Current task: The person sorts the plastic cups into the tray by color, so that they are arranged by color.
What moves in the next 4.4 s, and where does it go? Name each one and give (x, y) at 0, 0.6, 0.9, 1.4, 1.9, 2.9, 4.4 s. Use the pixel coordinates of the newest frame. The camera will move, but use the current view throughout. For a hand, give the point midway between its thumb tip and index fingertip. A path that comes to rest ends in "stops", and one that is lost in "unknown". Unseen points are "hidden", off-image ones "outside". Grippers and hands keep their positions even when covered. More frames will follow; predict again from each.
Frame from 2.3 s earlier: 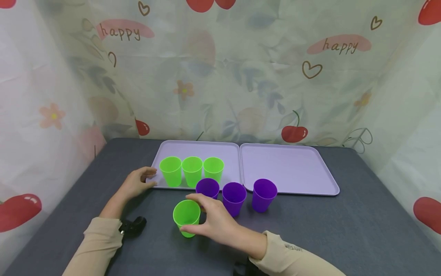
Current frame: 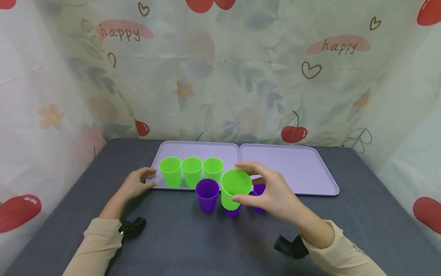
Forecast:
green plastic cup: (235, 188) (247, 172) (251, 165) (251, 159) (246, 156) (236, 167) (234, 171)
right hand: (234, 181) (246, 165) (250, 159) (250, 152) (245, 150) (234, 159) (239, 156)

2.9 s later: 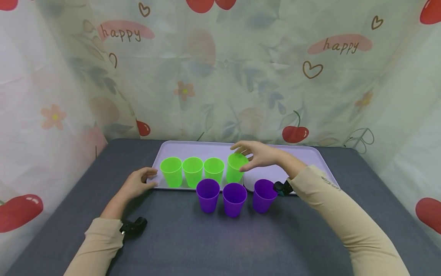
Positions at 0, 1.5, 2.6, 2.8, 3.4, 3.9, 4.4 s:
right hand: (235, 159) (240, 156) (324, 181) (324, 184) stops

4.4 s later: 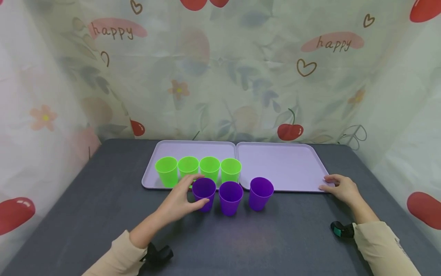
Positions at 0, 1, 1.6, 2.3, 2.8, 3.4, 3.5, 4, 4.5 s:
purple plastic cup: (204, 194) (200, 174) (207, 156) (235, 147) (252, 155) (253, 168) stops
left hand: (207, 186) (203, 168) (210, 152) (235, 145) (253, 152) (253, 164) (253, 166) (252, 162) (241, 163)

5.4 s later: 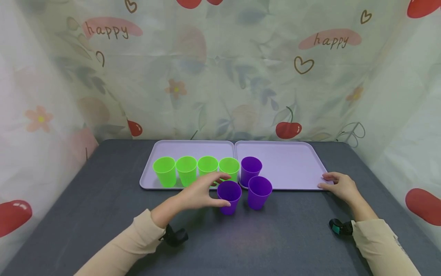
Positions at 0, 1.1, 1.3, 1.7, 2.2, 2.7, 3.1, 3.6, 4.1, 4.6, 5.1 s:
purple plastic cup: (229, 196) (231, 187) (233, 181) (239, 162) (258, 153) (273, 153) (277, 161) (276, 167) stops
left hand: (230, 188) (232, 179) (234, 175) (240, 157) (258, 147) (272, 148) (277, 155) (276, 162) (273, 164) (273, 160) (264, 168)

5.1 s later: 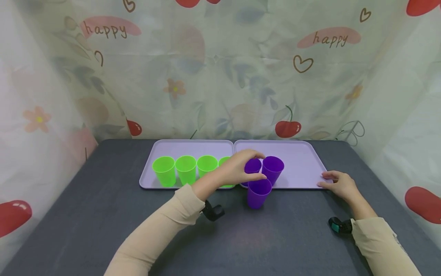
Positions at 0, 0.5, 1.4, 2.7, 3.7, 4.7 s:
purple plastic cup: (259, 192) (259, 192) (259, 192) (273, 182) (296, 171) (295, 171)
left hand: (263, 167) (258, 183) (261, 186) (274, 178) (296, 167) (295, 167)

